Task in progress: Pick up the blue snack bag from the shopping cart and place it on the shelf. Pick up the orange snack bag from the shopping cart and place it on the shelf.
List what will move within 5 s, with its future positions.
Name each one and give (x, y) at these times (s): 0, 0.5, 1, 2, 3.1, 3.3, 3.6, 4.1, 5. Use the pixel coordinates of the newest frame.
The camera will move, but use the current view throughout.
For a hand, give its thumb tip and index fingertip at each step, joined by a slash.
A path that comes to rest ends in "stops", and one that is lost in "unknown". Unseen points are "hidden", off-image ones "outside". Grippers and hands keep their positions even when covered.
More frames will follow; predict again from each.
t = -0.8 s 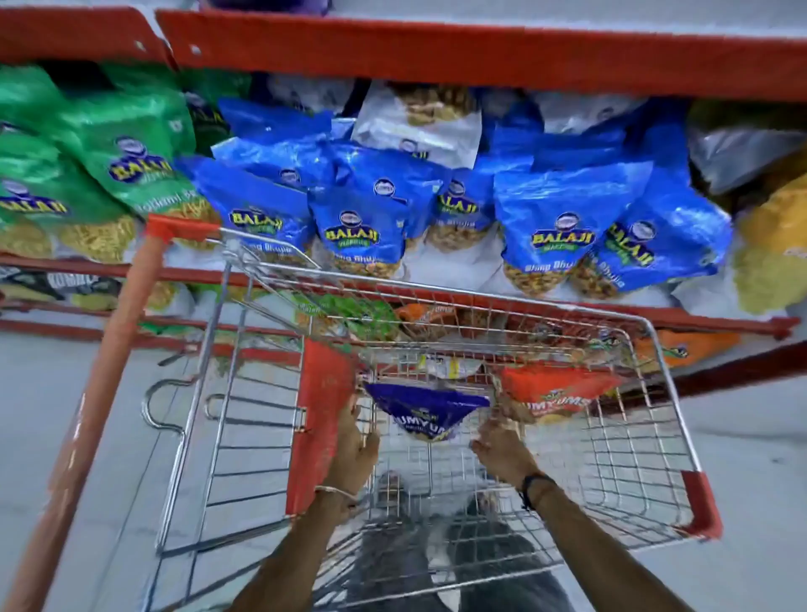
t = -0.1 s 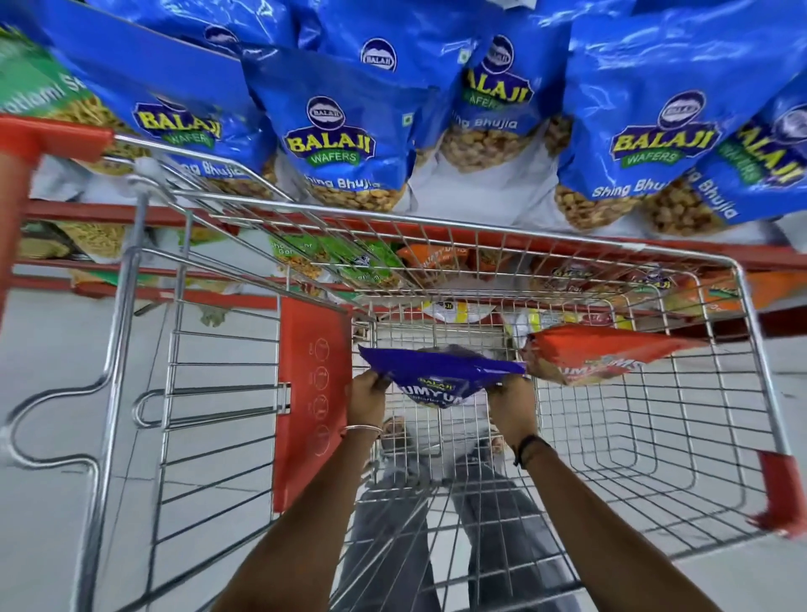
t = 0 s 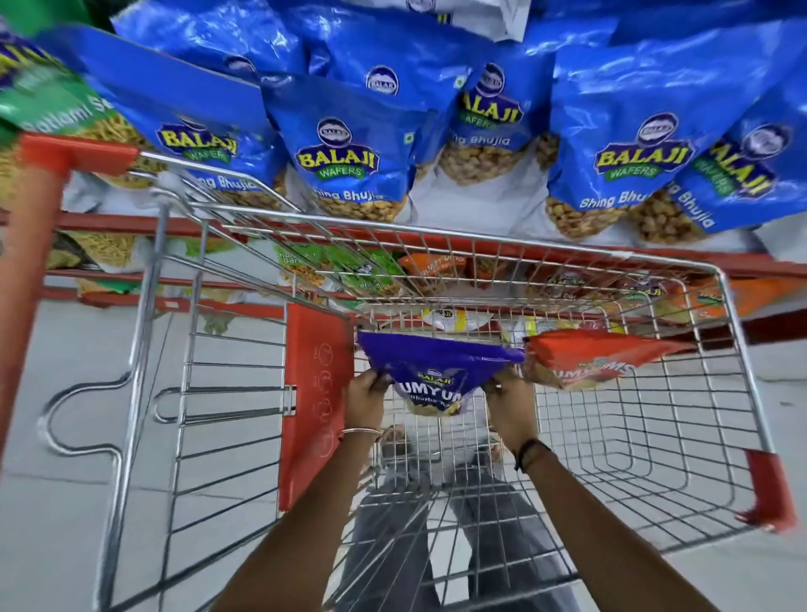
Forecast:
blue-purple Numyums snack bag: (435, 371) (469, 319) hidden hidden hidden hidden hidden hidden hidden
orange Numyums snack bag: (593, 357) (593, 357) (593, 357) (593, 357) (593, 357) (593, 357) (593, 357) (582, 357) outside
left hand: (393, 377)/(395, 385) (382, 326)/(391, 343) unknown
right hand: (488, 385)/(474, 368) (541, 344)/(526, 344) unknown

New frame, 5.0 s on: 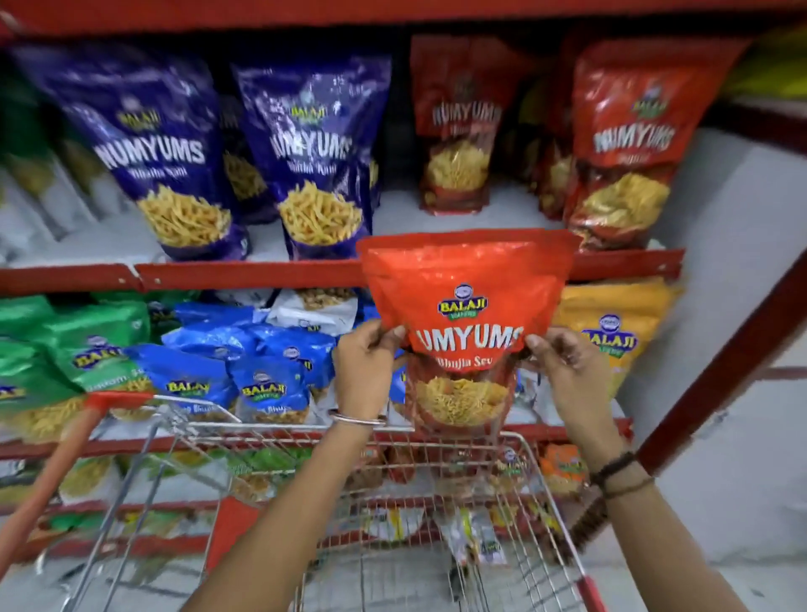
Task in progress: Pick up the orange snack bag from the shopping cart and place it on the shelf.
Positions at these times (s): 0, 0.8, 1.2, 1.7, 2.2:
orange Numyums snack bag: (464, 331) (476, 140) (469, 138) (473, 143) (480, 150)
left hand: (400, 329)/(410, 326) (419, 149)/(424, 152) (414, 137)/(415, 136) (435, 173)/(438, 160) (424, 190)/(435, 188)
right hand: (529, 336)/(535, 352) (531, 138)/(529, 137) (523, 135)/(516, 145) (532, 167)/(499, 192) (530, 180)/(515, 217)

